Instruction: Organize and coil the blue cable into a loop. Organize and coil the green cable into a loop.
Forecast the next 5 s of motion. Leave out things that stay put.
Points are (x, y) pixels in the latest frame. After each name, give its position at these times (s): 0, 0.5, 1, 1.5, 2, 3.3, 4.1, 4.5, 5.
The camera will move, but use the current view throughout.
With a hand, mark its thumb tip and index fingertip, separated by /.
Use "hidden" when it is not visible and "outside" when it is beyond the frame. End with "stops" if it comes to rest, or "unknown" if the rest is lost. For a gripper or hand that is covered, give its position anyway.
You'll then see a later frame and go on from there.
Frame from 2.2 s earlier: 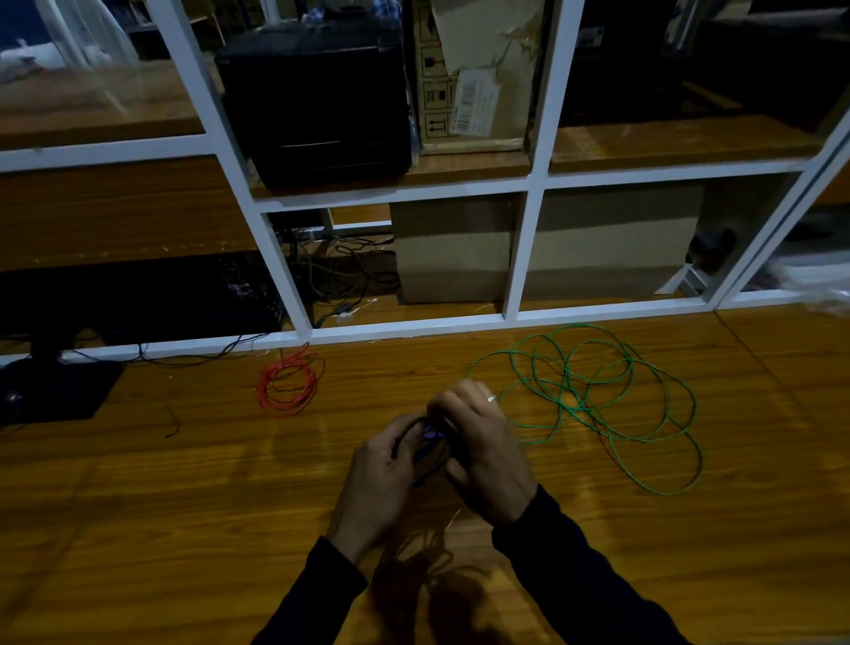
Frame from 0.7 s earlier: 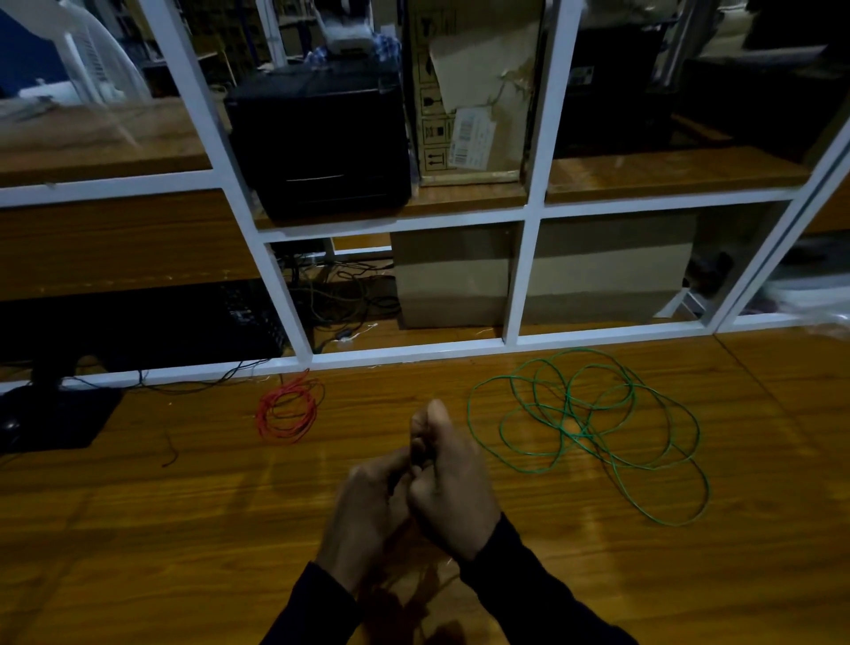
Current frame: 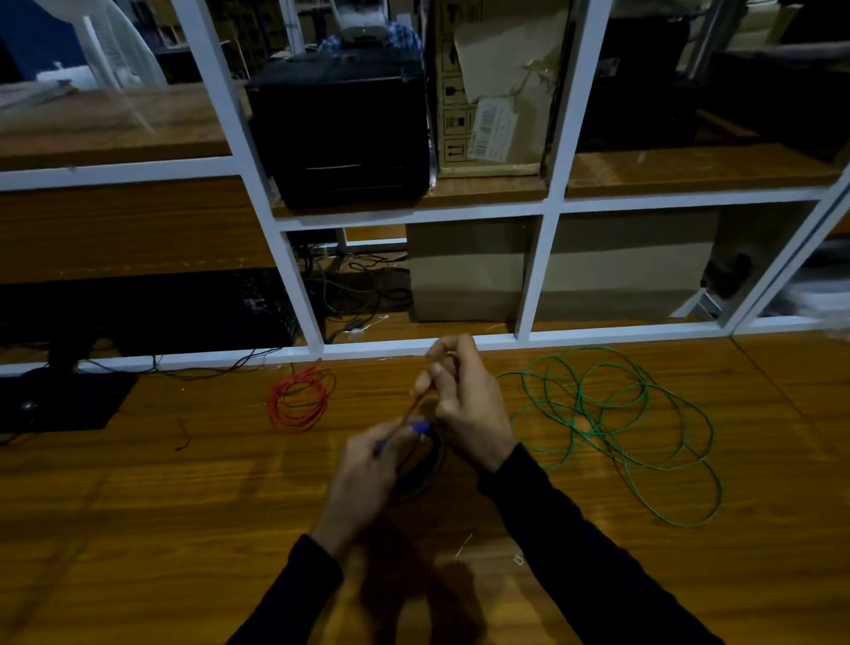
blue cable: (414, 459) (373, 410) (383, 398) (377, 403) stops
green cable: (607, 426) (607, 426) (597, 416) (575, 442) (538, 509) (542, 514) (522, 493) (507, 524) (509, 527)
left hand: (407, 430)/(424, 424) (358, 381)/(357, 395) (366, 381)/(363, 399) (513, 478)/(516, 446) (464, 414)/(481, 418) (505, 425)/(517, 438) (399, 392)/(412, 367) (446, 448)/(463, 431) (438, 420)/(471, 444)
right hand: (431, 369)/(427, 355) (485, 455)/(484, 455) (578, 461)/(585, 432) (548, 488)/(540, 468) (644, 394)/(640, 373) (532, 399)/(521, 390) (463, 561)/(450, 545) (508, 476)/(491, 457) (465, 415)/(436, 407)

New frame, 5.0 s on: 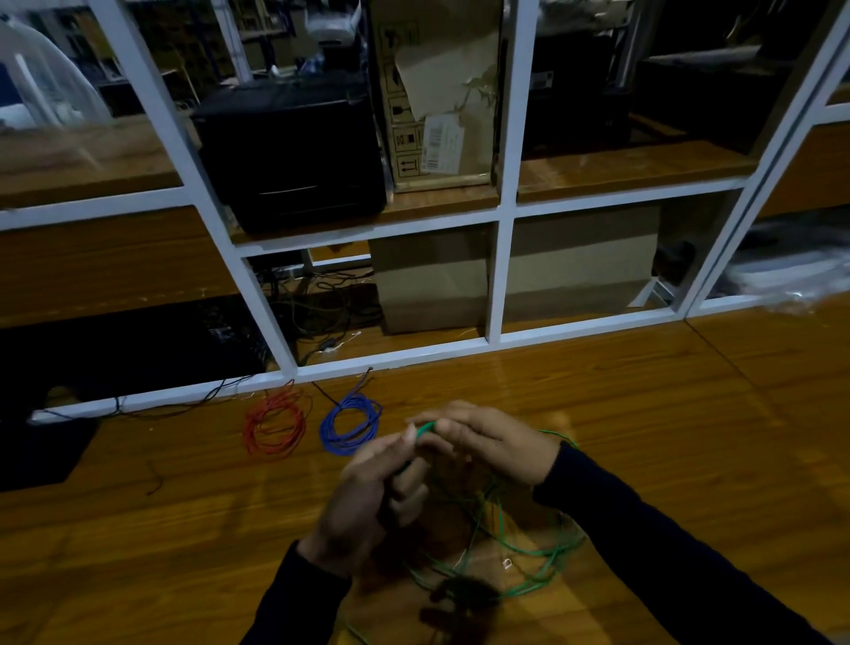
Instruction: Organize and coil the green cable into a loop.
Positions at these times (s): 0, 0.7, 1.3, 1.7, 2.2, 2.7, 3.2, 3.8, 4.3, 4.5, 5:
green cable: (489, 525) (470, 508) (483, 513) (473, 494) (451, 492) (480, 516) (462, 520) (395, 460) (442, 458) (483, 487) (419, 484)
left hand: (412, 430)/(447, 449) (377, 432)/(416, 429) (394, 439)/(433, 431) (357, 406)/(399, 381) (309, 397)/(313, 360) (427, 456)/(454, 445) (404, 436)/(444, 442) (236, 394)/(280, 364) (417, 428)/(429, 406) (438, 452)/(452, 465) (383, 421)/(429, 402)
right hand: (440, 421)/(411, 417) (460, 388)/(426, 428) (443, 410)/(429, 435) (456, 449)/(432, 449) (490, 499)/(471, 486) (460, 416)/(453, 409) (445, 424)/(429, 454) (516, 443)/(515, 440) (453, 480)/(443, 473) (456, 441)/(456, 426) (428, 425)/(402, 426)

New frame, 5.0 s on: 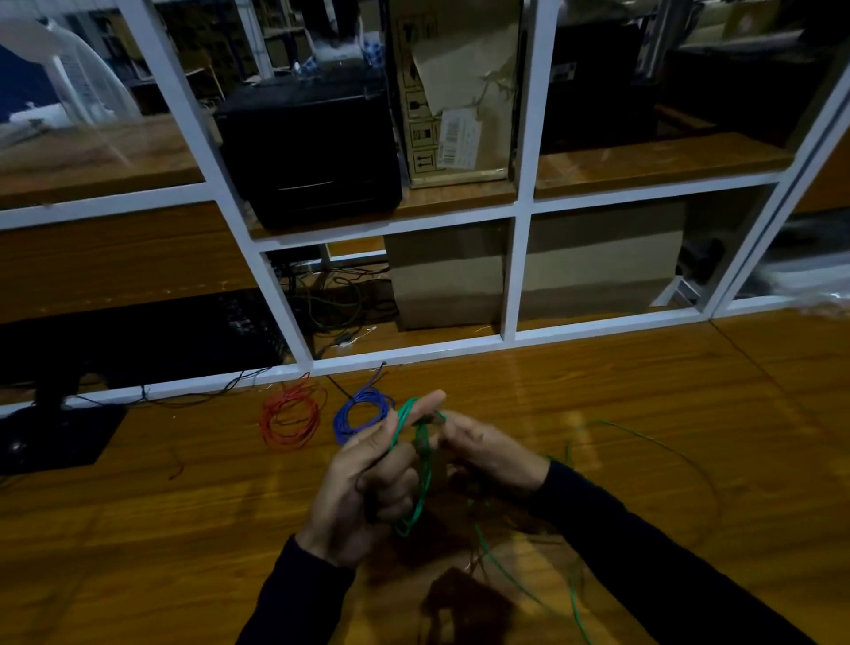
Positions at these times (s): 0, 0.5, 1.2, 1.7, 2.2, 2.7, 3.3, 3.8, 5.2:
green cable: (428, 479) (327, 424) (386, 450) (400, 470) (400, 470) (359, 441) (431, 490) (300, 438) (313, 456)
left hand: (392, 415)/(438, 398) (269, 375)/(312, 348) (350, 395)/(386, 373) (362, 408)/(406, 398) (371, 416)/(415, 397) (390, 425)/(396, 403) (406, 448)/(442, 432) (255, 408)/(295, 376) (297, 420)/(322, 388)
right hand: (438, 421)/(412, 421) (488, 496)/(492, 495) (407, 420)/(427, 344) (409, 407)/(397, 415) (425, 398)/(419, 402) (449, 551)/(422, 536) (459, 435)/(454, 443) (498, 450)/(502, 451) (566, 418)/(559, 389)

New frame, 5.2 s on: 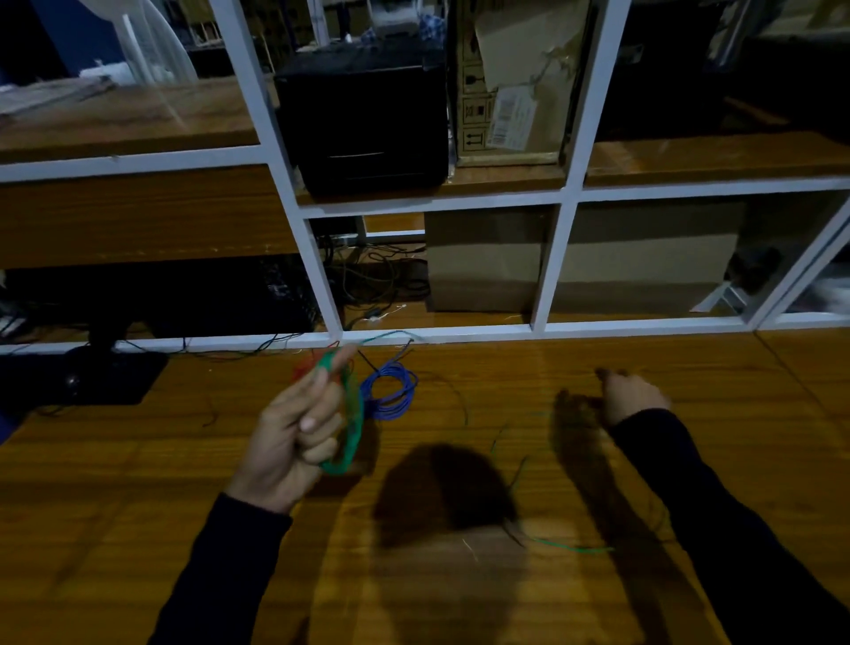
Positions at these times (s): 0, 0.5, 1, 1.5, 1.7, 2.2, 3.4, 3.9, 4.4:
green cable: (344, 415) (409, 431) (368, 420) (429, 466) (431, 454) (358, 402) (387, 425) (447, 460) (403, 426)
left hand: (333, 378)/(356, 352) (393, 381)/(428, 358) (413, 416)/(403, 388) (428, 429)/(466, 425) (423, 419)/(463, 407) (401, 393)/(383, 363) (443, 436)/(429, 390) (440, 439)/(487, 422) (376, 395)/(411, 374)
right hand: (592, 411)/(588, 382) (432, 386)/(427, 392) (445, 494)/(433, 490) (460, 398)/(468, 382) (457, 395)/(458, 395) (464, 534)/(449, 517) (479, 509)/(473, 496) (528, 382)/(533, 349) (527, 448)/(542, 359)

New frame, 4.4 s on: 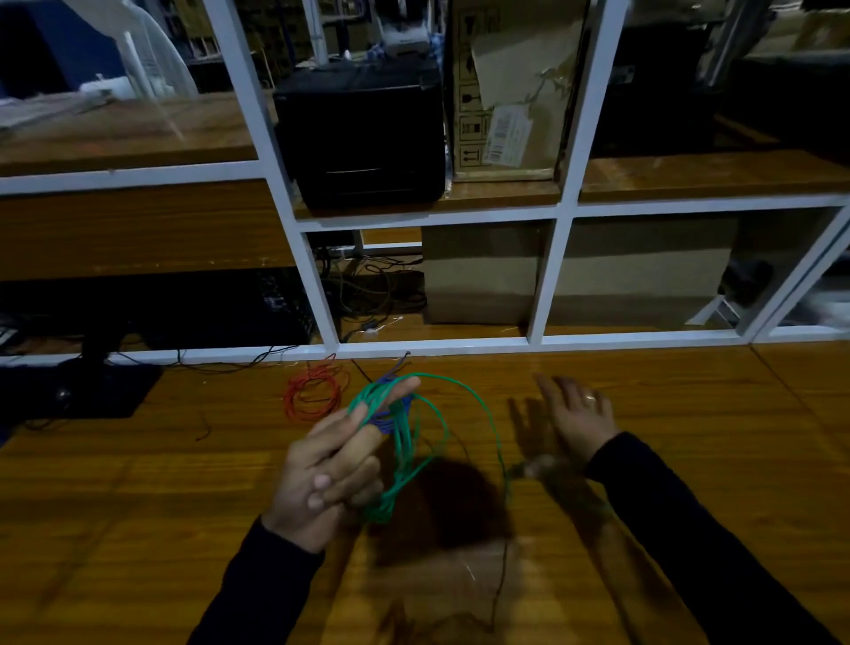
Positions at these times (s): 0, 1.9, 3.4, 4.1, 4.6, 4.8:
green cable: (400, 443) (426, 431) (351, 432) (374, 465) (398, 467) (403, 463)
left hand: (373, 411)/(408, 390) (415, 385)/(442, 359) (410, 442)/(404, 416) (384, 453)/(409, 438) (403, 443)/(430, 432) (417, 439)/(445, 432)
right hand: (524, 464)/(539, 372) (435, 489)/(454, 464) (497, 519)/(480, 504) (628, 355)/(624, 381) (551, 394)/(554, 381) (443, 452)/(434, 422)

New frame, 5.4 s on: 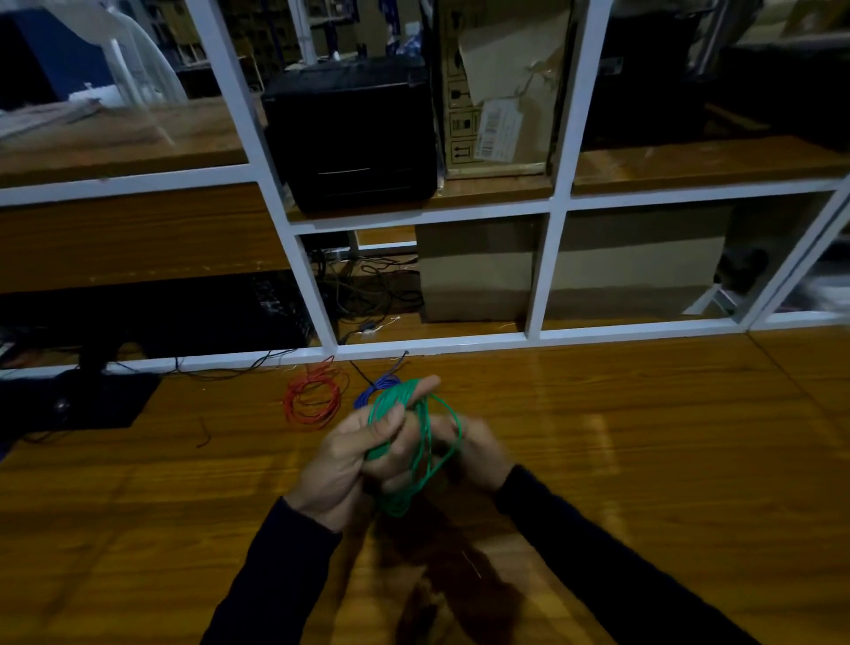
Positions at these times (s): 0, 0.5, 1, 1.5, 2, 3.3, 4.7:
green cable: (409, 444) (350, 412) (460, 480) (395, 426) (460, 481) (427, 477) (166, 457)
black twist tie: (206, 435) (206, 435) (206, 435) (206, 435) (206, 435) hidden (221, 388)
left hand: (407, 410)/(438, 384) (408, 419)/(410, 373) (450, 451)/(499, 448) (442, 421)/(446, 455) (461, 435)/(469, 467) (403, 414)/(418, 439) (137, 435)/(152, 453)
right hand: (430, 432)/(422, 442) (454, 549)/(443, 524) (508, 404)/(492, 395) (448, 526)/(451, 517) (468, 441)/(475, 432) (423, 387)/(437, 418) (233, 397)/(230, 396)

